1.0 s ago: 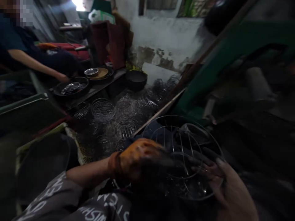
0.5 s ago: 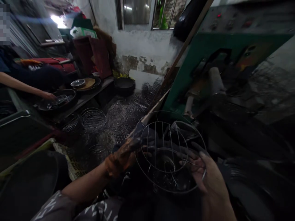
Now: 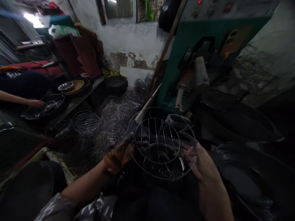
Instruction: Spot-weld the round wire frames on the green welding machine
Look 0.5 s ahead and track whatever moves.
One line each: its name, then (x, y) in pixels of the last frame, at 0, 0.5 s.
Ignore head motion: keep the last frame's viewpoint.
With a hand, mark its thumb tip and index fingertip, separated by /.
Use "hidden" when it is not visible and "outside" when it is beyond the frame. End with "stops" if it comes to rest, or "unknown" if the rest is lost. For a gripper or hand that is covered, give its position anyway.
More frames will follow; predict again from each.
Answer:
left hand: (132, 138)/(143, 137) (130, 127)/(140, 129)

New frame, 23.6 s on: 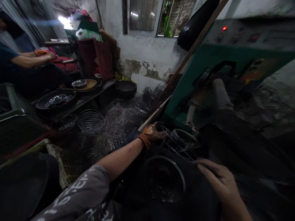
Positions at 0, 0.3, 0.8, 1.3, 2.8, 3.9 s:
round wire rack: (177, 143) (173, 141) (175, 142) (173, 141) (187, 141) (187, 142)
right hand: (199, 164)/(192, 164) (185, 149)/(181, 148) (188, 155)/(183, 149) (186, 151)/(181, 148) (196, 140)/(192, 141) (196, 141)/(194, 143)

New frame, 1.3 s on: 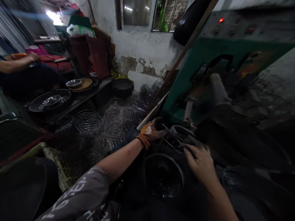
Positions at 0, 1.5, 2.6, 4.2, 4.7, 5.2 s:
round wire rack: (172, 138) (186, 138) (185, 139) (190, 134) stops
left hand: (168, 132)/(162, 119) (176, 138)/(179, 126) (175, 137)/(177, 129) (181, 131)/(180, 122) (181, 132)/(182, 122) unknown
right hand: (185, 148)/(181, 144) (195, 136)/(191, 137) (195, 137)/(193, 139) unknown

